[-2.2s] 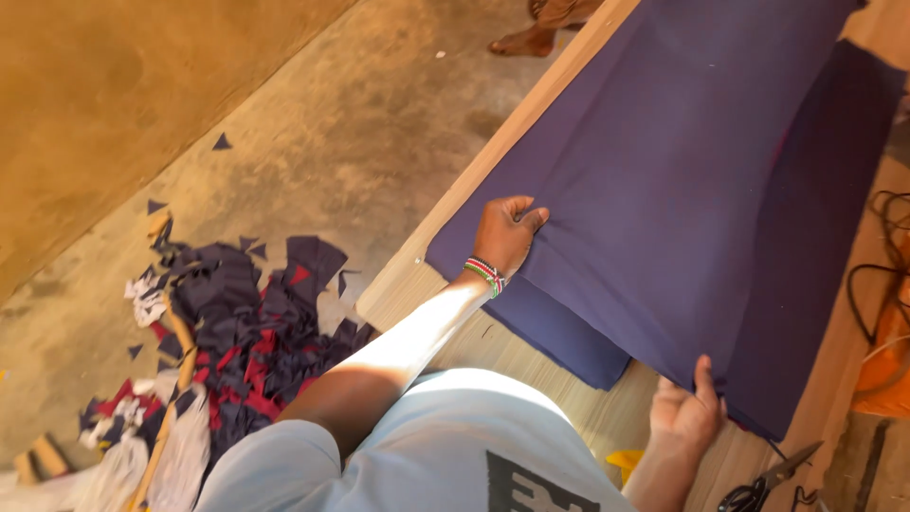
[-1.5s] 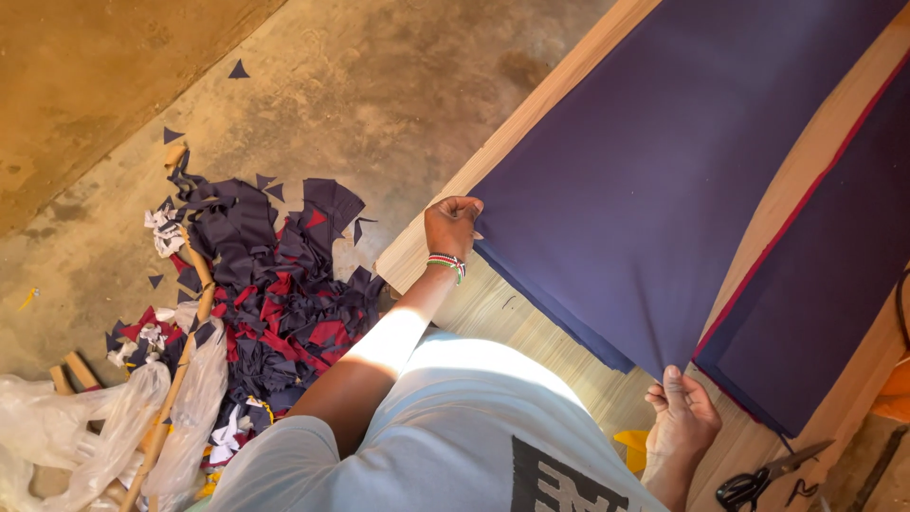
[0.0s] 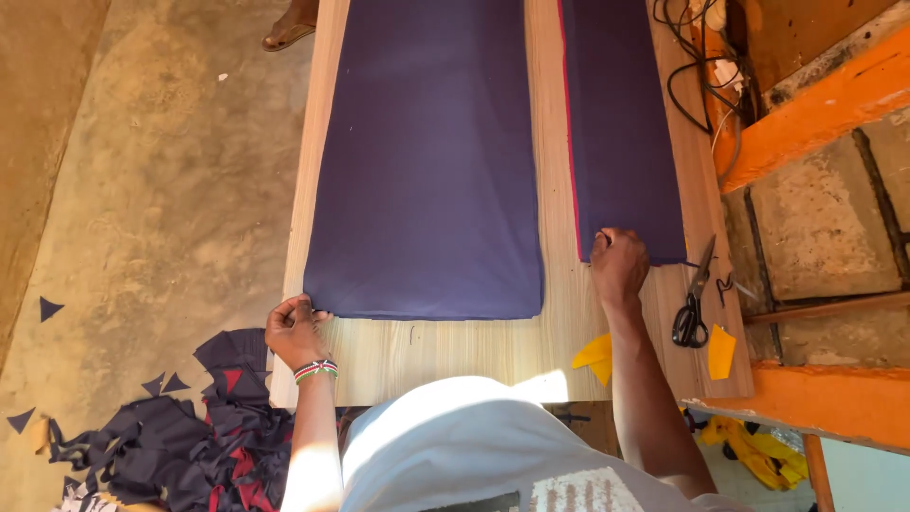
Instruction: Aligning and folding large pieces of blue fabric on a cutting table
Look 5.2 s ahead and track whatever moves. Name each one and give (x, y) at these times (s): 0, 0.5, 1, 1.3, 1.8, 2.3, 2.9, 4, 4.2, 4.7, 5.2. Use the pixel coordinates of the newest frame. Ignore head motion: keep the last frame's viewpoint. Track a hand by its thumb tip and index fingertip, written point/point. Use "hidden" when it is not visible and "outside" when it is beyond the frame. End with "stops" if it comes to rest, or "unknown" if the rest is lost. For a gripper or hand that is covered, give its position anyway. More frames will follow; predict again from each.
navy blue fabric panel: (623, 128) (622, 115) (623, 106) (628, 104) (456, 71) (444, 110) (417, 164) (422, 150) stops
navy blue fabric panel: hidden hidden hidden hidden (613, 112) (613, 112) (613, 112) (613, 112) (613, 112) (624, 123) (469, 76)
left hand: (302, 297)/(299, 300) (293, 300)/(290, 300) (319, 297)/(299, 296) (316, 297)/(295, 293) (451, 204)/(449, 200) (479, 240)/(465, 234) (348, 272)/(352, 278) (305, 296)/(301, 303) (304, 296)/(300, 303) (294, 304)/(290, 302) (495, 200)/(498, 204)
right hand: (601, 237)/(604, 236) (600, 229)/(612, 230) (597, 239)/(604, 238) (620, 231)/(622, 233) (453, 240)/(459, 236) (473, 272)/(482, 263) (537, 285)/(542, 289) (577, 245)/(600, 234) (590, 241)/(602, 234) (601, 225)/(614, 229) (505, 228)/(507, 224)

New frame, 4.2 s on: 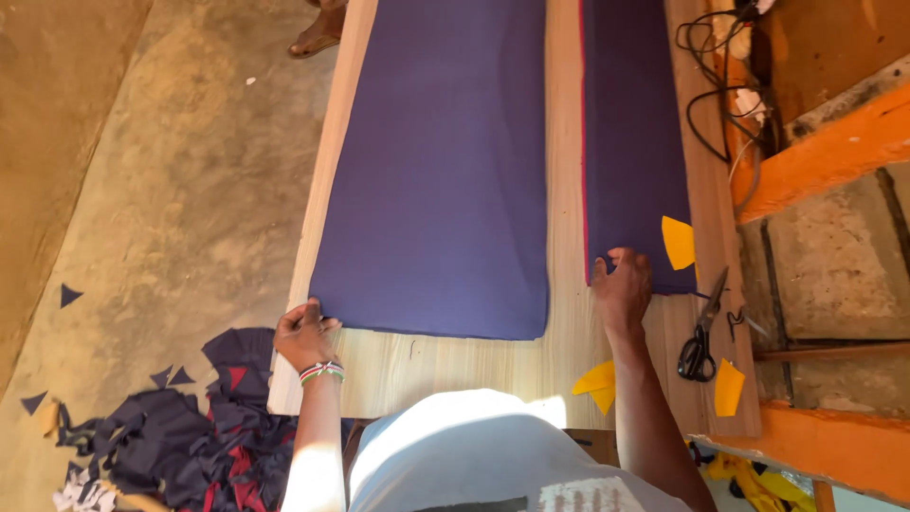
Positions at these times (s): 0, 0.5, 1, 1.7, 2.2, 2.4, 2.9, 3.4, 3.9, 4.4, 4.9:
navy blue fabric panel: (633, 142) (641, 148) (489, 96) (520, 61) (483, 76) (477, 118) (463, 155) (457, 168) (459, 174) (467, 172) (454, 178)
left hand: (311, 301)/(307, 307) (300, 309)/(297, 307) (505, 219)/(509, 223) (535, 164)/(533, 169) (415, 201)/(410, 195) (366, 241)/(349, 270) (340, 281)/(339, 282) (322, 286)/(327, 291) (315, 292)/(322, 293) (298, 278)/(303, 288) (295, 275)/(302, 287)
right hand: (600, 264)/(613, 258) (612, 250)/(625, 254) (514, 248)/(517, 244) (521, 244)/(517, 232) (591, 206)/(581, 199) (590, 265)/(593, 258) (574, 293)/(578, 291) (549, 311)/(554, 312) (539, 314)/(548, 315) (683, 289)/(691, 292) (625, 301)/(631, 301)

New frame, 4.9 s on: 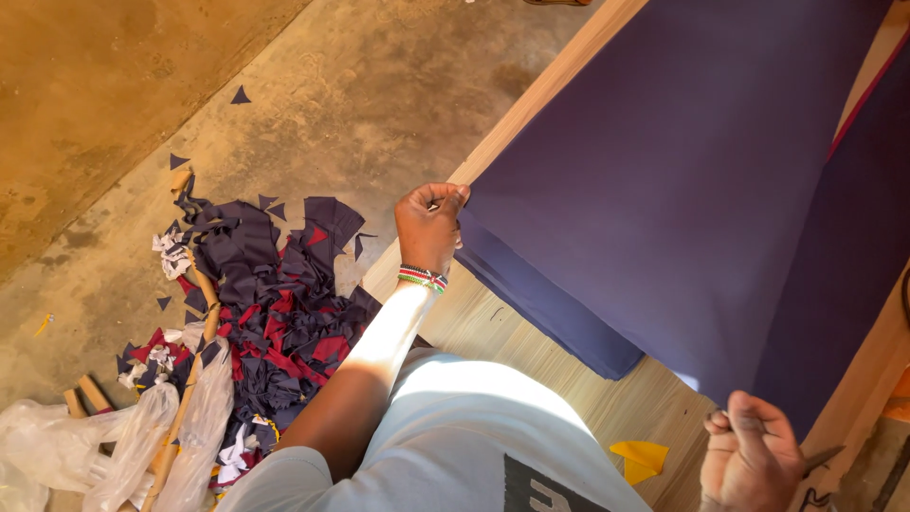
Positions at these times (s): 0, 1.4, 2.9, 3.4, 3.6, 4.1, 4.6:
navy blue fabric panel: (682, 185) (640, 191) (590, 149) (590, 149) (590, 149) hidden hidden
navy blue fabric panel: (846, 270) (846, 270) (841, 244) (726, 138) (706, 120) (650, 164) (656, 159)
left hand: (464, 185)/(463, 198) (473, 199)/(462, 181) (462, 213)/(459, 194) (643, 241)/(636, 217) (605, 209)/(602, 204) (464, 198)/(461, 206) (450, 212)/(447, 220)
right hand: (737, 401)/(744, 405) (623, 364)/(643, 366) (733, 352)/(736, 355) (630, 250)/(640, 246) (623, 251)/(633, 244) (637, 353)/(639, 351) (632, 362)/(632, 362)

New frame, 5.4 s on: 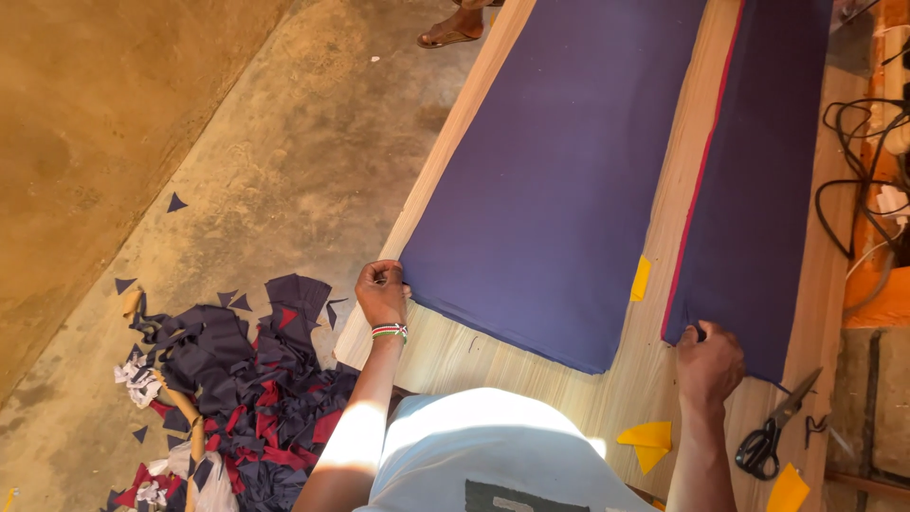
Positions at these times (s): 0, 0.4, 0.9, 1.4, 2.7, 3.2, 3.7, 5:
navy blue fabric panel: (754, 178) (759, 197) (642, 152) (729, 150) (594, 169) (566, 177) (560, 181) (558, 177)
navy blue fabric panel: hidden hidden (745, 215) (745, 215) (745, 215) (745, 215) (745, 215) (757, 181)
left hand: (394, 266)/(398, 266) (378, 269)/(380, 265) (612, 250)/(590, 225) (608, 224)/(594, 215) (431, 247)/(439, 259) (415, 258)/(418, 259) (404, 269)/(412, 268) (384, 284)/(386, 283)
right hand: (693, 331)/(702, 323) (697, 328)/(706, 328) (616, 268)/(624, 262) (745, 291)/(750, 287) (692, 334)/(696, 336) (658, 342)/(663, 347) (634, 350)/(637, 357) (702, 325)/(705, 324)

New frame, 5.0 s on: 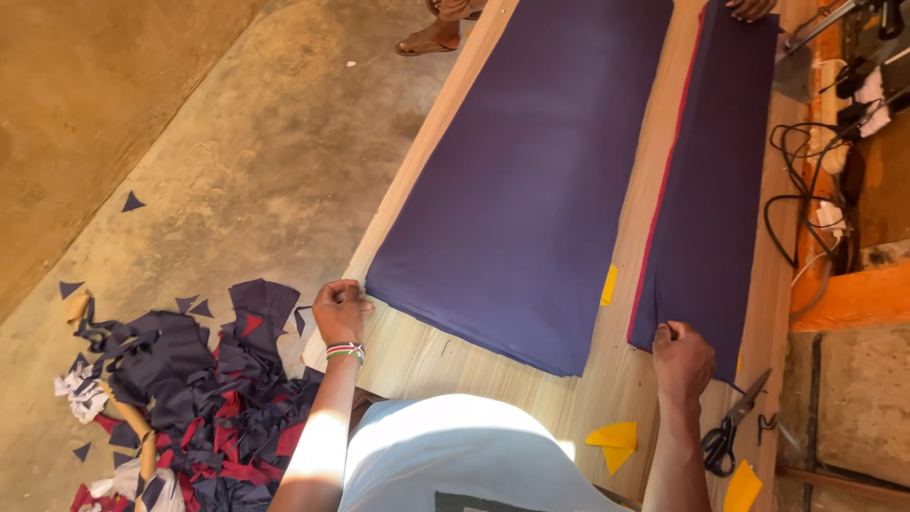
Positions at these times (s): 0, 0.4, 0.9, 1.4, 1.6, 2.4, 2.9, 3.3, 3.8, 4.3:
navy blue fabric panel: (711, 192) (728, 195) (586, 149) (549, 193) (537, 188) (526, 191) (545, 184) stops
navy blue fabric panel: hidden hidden (712, 201) (712, 201) (712, 201) (712, 201) (712, 201) (714, 193) (655, 155) (673, 137)
left hand: (354, 287)/(356, 286) (343, 271)/(344, 271) (537, 240)/(531, 243) (392, 259)/(387, 263) (386, 270)/(383, 274) (378, 274)/(376, 282) (377, 274)/(373, 280) (361, 285)/(359, 283) (411, 256)/(414, 249) (504, 225)/(482, 208)
right hand: (662, 329)/(666, 328) (655, 314)/(666, 316) (536, 276)/(545, 269) (597, 353)/(600, 353) (584, 356)/(586, 357) (577, 357)/(582, 361) (633, 331)/(660, 325) (660, 334)/(667, 334) (629, 291)/(646, 288) (721, 311)/(728, 307)

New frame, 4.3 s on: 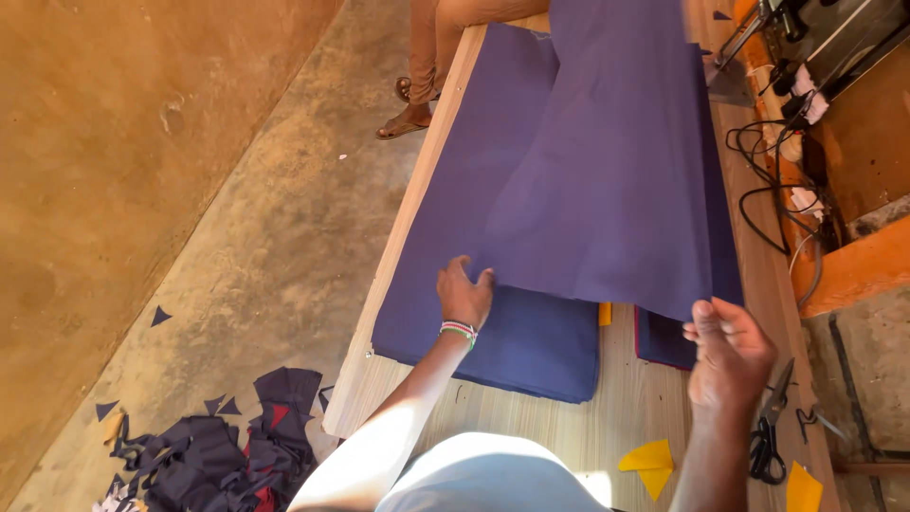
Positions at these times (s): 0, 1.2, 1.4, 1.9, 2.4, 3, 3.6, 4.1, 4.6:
navy blue fabric panel: (611, 164) (554, 209) (543, 213) (520, 223) (507, 226) (510, 233) stops
navy blue fabric panel: (722, 242) (722, 242) (722, 242) (722, 242) (722, 242) (722, 242) (722, 242) (661, 213) (665, 186)
left hand: (490, 269)/(468, 259) (438, 300)/(442, 309) (432, 306)/(433, 315) (409, 316)/(410, 325) (394, 321)/(398, 328) (388, 326)/(390, 337) (380, 337)/(376, 344) (375, 352)/(374, 350) (399, 318)/(403, 315)
right hand: (701, 307)/(710, 303) (660, 355)/(660, 349) (664, 360)/(668, 370) (641, 374)/(644, 382) (612, 385)/(614, 391) (598, 391)/(601, 395) (649, 342)/(681, 334) (671, 345)/(674, 343) (649, 318)/(668, 325)

